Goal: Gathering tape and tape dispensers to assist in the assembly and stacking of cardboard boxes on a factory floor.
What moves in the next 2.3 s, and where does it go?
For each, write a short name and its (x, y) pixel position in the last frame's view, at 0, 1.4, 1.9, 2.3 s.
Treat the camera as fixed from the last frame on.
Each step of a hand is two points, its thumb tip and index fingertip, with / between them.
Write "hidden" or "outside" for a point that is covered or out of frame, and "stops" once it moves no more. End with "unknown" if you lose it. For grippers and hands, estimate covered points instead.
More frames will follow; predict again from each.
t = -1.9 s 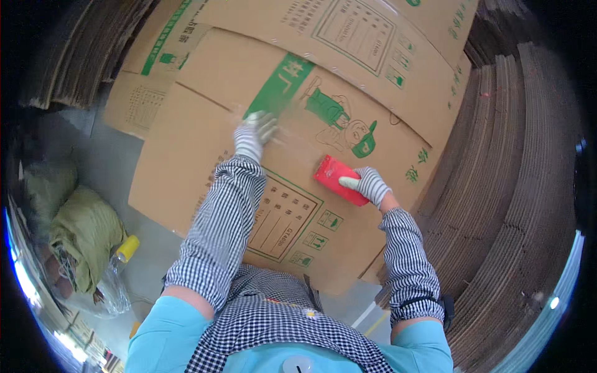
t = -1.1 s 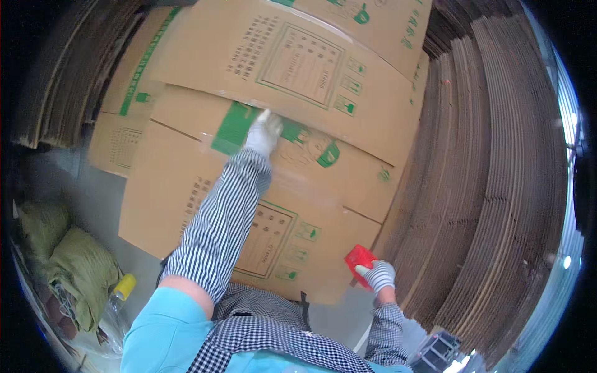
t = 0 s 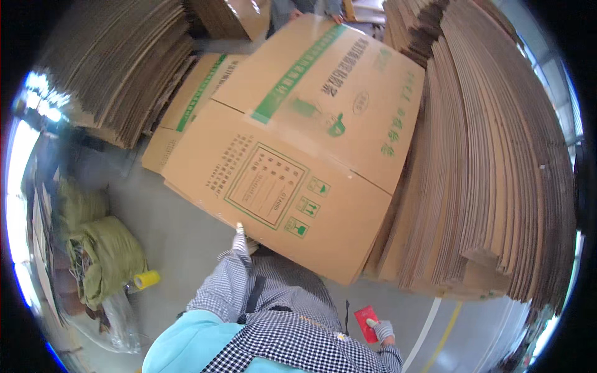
red tape dispenser: (368, 324) (469, 307) (509, 314) (520, 325)
flattened printed cardboard box: (303, 135) (540, 296) stops
left hand: (246, 223)/(258, 232) (405, 285)/(400, 283) (541, 288)/(543, 285) unknown
right hand: (367, 324)/(371, 330) (471, 305)/(468, 306) (510, 315)/(507, 315) (520, 327)/(518, 325)

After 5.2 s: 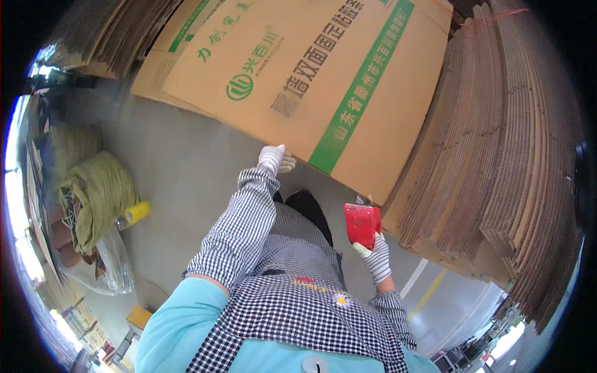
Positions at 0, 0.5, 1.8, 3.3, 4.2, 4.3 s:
red tape dispenser: (362, 225) (333, 199) (339, 176) (375, 221) (389, 242) (388, 242)
flattened printed cardboard box: hidden (277, 123) (286, 130) (317, 150) stops
left hand: (286, 147)/(288, 154) (326, 170)/(341, 174) (203, 111)/(207, 114) (276, 120)/(259, 106) (283, 112)/(278, 114) (282, 106)/(278, 110)
right hand: (354, 245)/(360, 232) (338, 222)/(338, 203) (335, 188)/(339, 184) (370, 228)/(386, 229) (395, 247)/(390, 244) (393, 247)/(387, 243)

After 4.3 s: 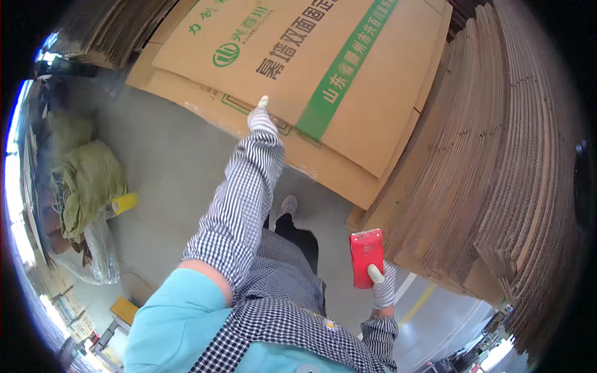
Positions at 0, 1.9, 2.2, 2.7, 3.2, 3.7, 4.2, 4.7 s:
red tape dispenser: (367, 257) (308, 229) (340, 228) (333, 187) (313, 188) (361, 255) (361, 258) (333, 262)
flattened printed cardboard box: (303, 51) (275, 100) (275, 94) (281, 72) (281, 72) (281, 72) (305, 61) (304, 62)
left hand: (259, 101)/(257, 105) (169, 143)/(174, 144) (161, 139)/(167, 139) (168, 127)/(149, 135) (310, 255)/(310, 248) (224, 186)/(227, 183) (221, 159)/(232, 155) (211, 168)/(205, 159)
right hand: (370, 264)/(366, 259) (307, 230)/(322, 234) (333, 239)/(353, 233) (324, 201)/(345, 190) (306, 205)/(322, 189) (363, 264)/(359, 251) (346, 270)/(355, 257) (319, 272)/(340, 262)

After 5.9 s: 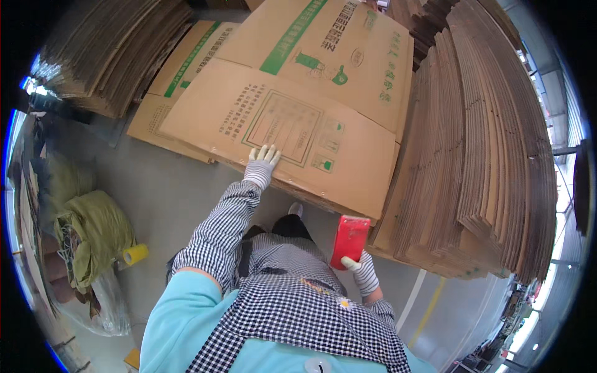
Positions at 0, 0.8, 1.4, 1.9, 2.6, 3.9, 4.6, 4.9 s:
red tape dispenser: (350, 242) (346, 147) (337, 110) (378, 128) (355, 138) (330, 126) (391, 149) (389, 210)
flattened printed cardboard box: (308, 199) (308, 199) (308, 199) (308, 199) (308, 199) (308, 199) (303, 118) (302, 134)
left hand: (271, 169)/(277, 151) (338, 125)/(344, 130) (264, 77)/(253, 68) (279, 82)/(283, 87) (328, 115)/(346, 125) (283, 98)/(283, 100) (192, 97)/(192, 101) (194, 179)/(203, 172)
right hand: (344, 258)/(343, 248) (355, 162)/(350, 143) (336, 106)/(344, 111) (375, 124)/(386, 125) (361, 136)/(357, 139) (330, 121)/(336, 128) (387, 152)/(399, 152) (387, 207)/(392, 212)

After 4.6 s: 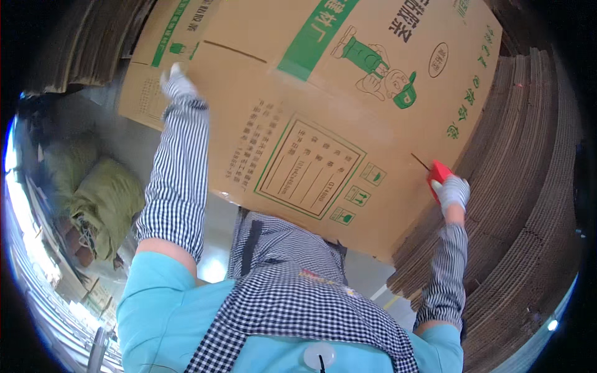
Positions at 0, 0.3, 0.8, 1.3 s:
red tape dispenser: (440, 179) (407, 244) (387, 296) (376, 272)
flattened printed cardboard box: (336, 103) (332, 114) (345, 110) (328, 140)
left hand: (169, 67)/(172, 69) (189, 182)/(200, 165) (352, 217)/(350, 214) (263, 291)/(258, 275)
right hand: (434, 184)/(447, 186) (406, 244)/(410, 244) (385, 301)/(389, 298) (376, 278)/(378, 272)

